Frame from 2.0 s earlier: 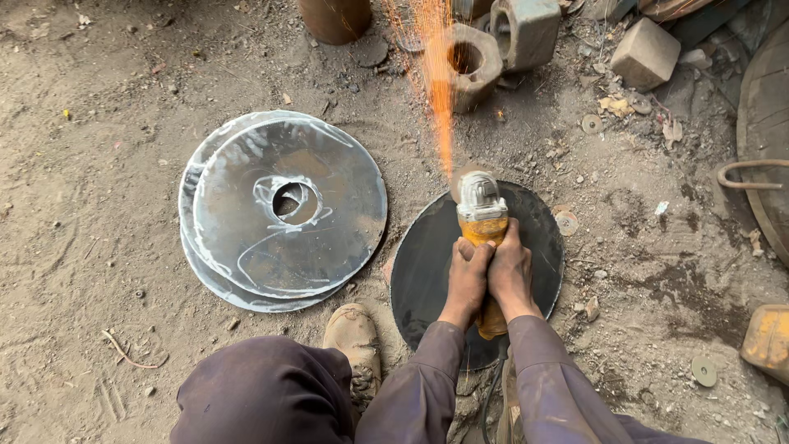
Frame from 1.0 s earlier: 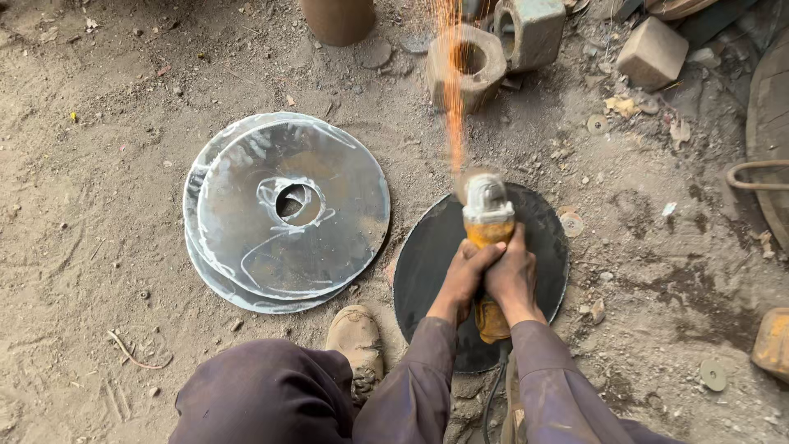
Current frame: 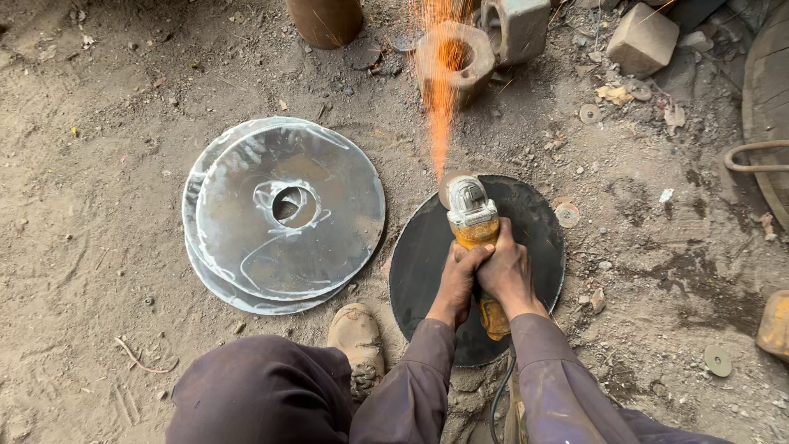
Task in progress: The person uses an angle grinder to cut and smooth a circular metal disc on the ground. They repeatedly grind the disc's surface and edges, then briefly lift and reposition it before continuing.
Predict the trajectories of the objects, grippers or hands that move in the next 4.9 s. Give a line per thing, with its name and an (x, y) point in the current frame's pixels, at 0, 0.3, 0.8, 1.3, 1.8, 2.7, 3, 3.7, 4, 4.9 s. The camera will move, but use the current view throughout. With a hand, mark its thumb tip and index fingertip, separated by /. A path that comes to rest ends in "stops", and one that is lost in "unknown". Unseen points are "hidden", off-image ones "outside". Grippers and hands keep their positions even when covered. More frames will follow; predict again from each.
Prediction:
yellow angle grinder: (480, 247) (477, 246) (475, 244) (474, 245) (468, 241) (469, 243) (468, 246) (465, 247) (461, 246) (460, 254)
left hand: (494, 234)/(486, 222) (493, 232)/(485, 219) (489, 234)/(481, 220) (486, 232)/(481, 226) (480, 231)/(475, 221) (480, 235)/(472, 228) (478, 236)/(471, 225) (475, 234)/(468, 228) (471, 234)/(465, 229) (468, 242)/(464, 232)
right hand: (463, 245)/(493, 220) (460, 246)/(490, 221) (458, 246)/(488, 219) (455, 250)/(487, 219) (450, 247)/(483, 216) (455, 246)/(484, 216) (447, 249)/(480, 220) (448, 249)/(476, 221) (446, 250)/(472, 219) (449, 257)/(470, 228)

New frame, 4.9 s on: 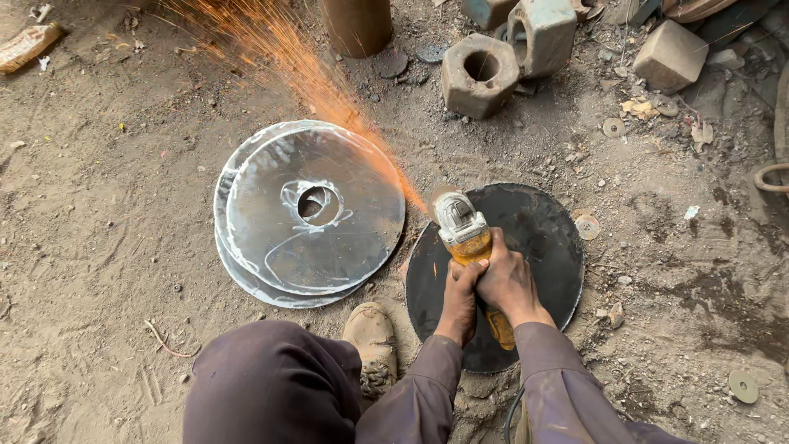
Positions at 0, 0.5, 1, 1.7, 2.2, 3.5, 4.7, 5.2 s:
yellow angle grinder: (477, 259) (473, 261) (468, 262) (467, 265) (467, 268) (463, 273) (500, 254) (474, 274)
left hand: (486, 246)/(482, 238) (483, 248)/(478, 240) (478, 249)/(472, 238) (474, 253)/(472, 241) (474, 257)/(470, 237) (467, 267)/(465, 244) (506, 236)/(495, 239) (485, 263)/(474, 235)
right hand: (465, 263)/(487, 235) (455, 265)/(481, 235) (451, 268)/(477, 236) (461, 267)/(475, 237) (453, 276)/(474, 243) (448, 285)/(468, 247) (480, 250)/(514, 237) (469, 281)/(485, 248)

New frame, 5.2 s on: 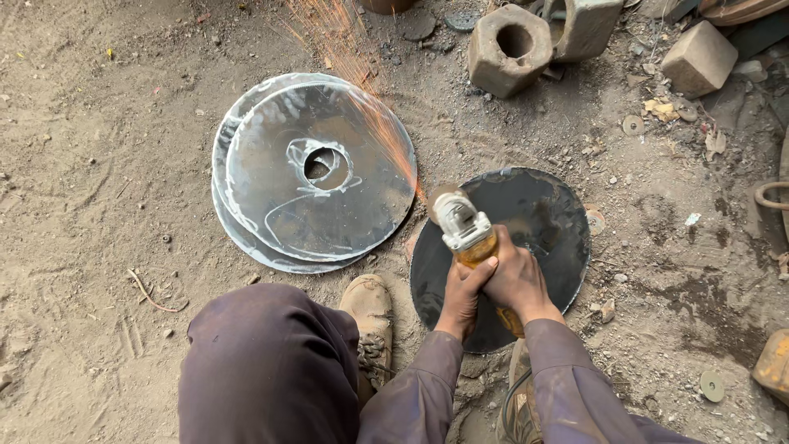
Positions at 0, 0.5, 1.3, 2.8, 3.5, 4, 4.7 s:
yellow angle grinder: (480, 255) (475, 260) (468, 262) (462, 268) (461, 271) (466, 275) (479, 246)
left hand: (501, 244)/(487, 216) (496, 252)/(480, 223) (484, 254)/(473, 228) (478, 260)/(477, 238) (474, 266)/(471, 243) (479, 271)/(474, 250) (498, 216)/(487, 219)
right hand: (471, 262)/(490, 231) (466, 266)/(482, 233) (463, 268)/(471, 235) (461, 276)/(463, 238) (460, 283)/(460, 238) (470, 287)/(469, 244) (469, 241)/(492, 221)

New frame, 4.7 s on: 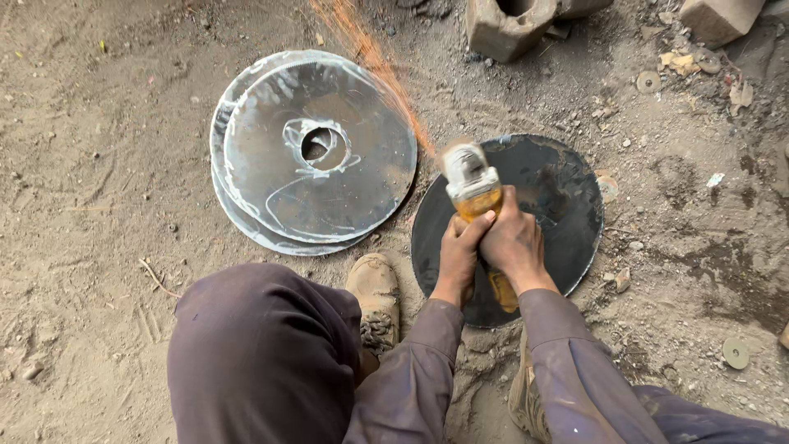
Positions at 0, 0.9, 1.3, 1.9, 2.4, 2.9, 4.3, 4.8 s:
yellow angle grinder: (483, 218) (515, 207) (539, 203) (543, 208) (532, 198) stops
left hand: (500, 186)/(490, 189) (531, 191)/(513, 178) (564, 219)/(510, 182) (585, 206)/(535, 177) (570, 194)/(524, 167) (571, 180)/(526, 156) (576, 191)/(522, 165) (572, 186)/(511, 161)
right hand: (474, 214)/(498, 193) (493, 200)/(529, 190) (522, 181)/(538, 189) (524, 196)/(548, 198) (515, 185)/(540, 198) (515, 176)/(545, 181) (517, 188)/(537, 184) (509, 186)/(543, 181)

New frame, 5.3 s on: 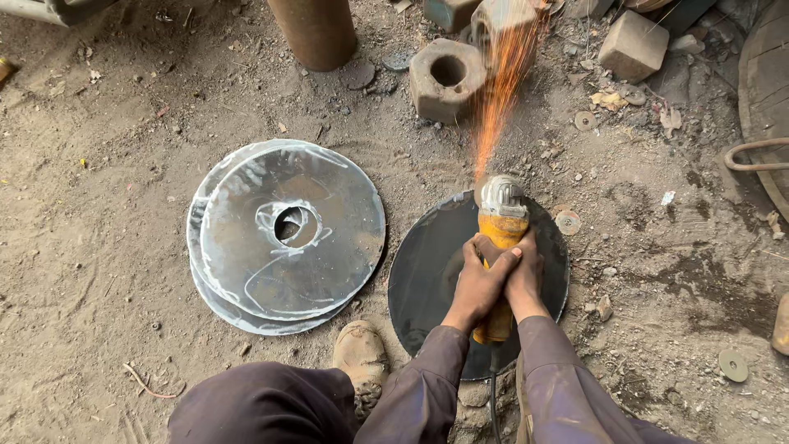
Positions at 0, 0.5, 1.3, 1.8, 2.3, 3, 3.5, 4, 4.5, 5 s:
yellow angle grinder: (499, 247) (500, 249) (498, 250) (497, 257) (490, 251) (499, 247) (492, 249) (487, 249) (503, 249) (529, 262)
left hand: (527, 238)/(477, 221) (528, 237)/(477, 225) (520, 241)/(478, 228) (523, 241)/(495, 233) (509, 234)/(485, 226) (522, 234)/(491, 225) (509, 226)/(495, 219) (508, 234)/(490, 229) (525, 242)/(494, 239) (555, 249)/(532, 246)
right hand: (477, 240)/(512, 228) (477, 240)/(512, 227) (481, 236)/(509, 229) (475, 250)/(511, 230) (469, 247)/(498, 231) (479, 236)/(505, 225) (473, 239)/(504, 226) (465, 243)/(501, 231) (483, 234)/(504, 235) (507, 246)/(540, 250)

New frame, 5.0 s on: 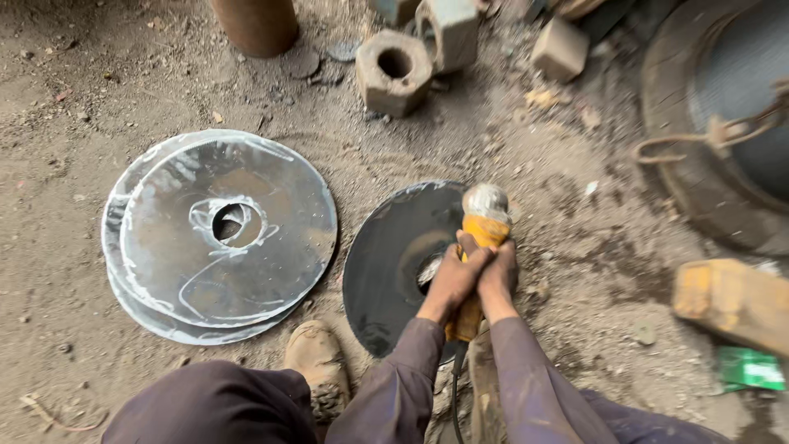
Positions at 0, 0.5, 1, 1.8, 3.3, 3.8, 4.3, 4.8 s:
yellow angle grinder: (478, 250) (680, 268) (710, 294) (778, 355) outside outside (762, 371) (762, 378)
dark metal disc with center hole: (429, 274) (429, 274) (422, 274) (396, 285) (395, 423) (378, 415) (403, 321) (380, 278)
left hand: (503, 236)/(480, 236) (705, 332)/(666, 243) (399, 195)/(380, 180) (494, 245)/(488, 215) (446, 428)/(408, 412) (453, 417)/(434, 406) (415, 291)/(412, 283) (366, 202)/(349, 201)
right hand: (457, 236)/(487, 239) (678, 234)/(687, 220) (730, 248)/(714, 233) outside/(781, 321) outside outside outside/(771, 292) (783, 313)/(762, 306)

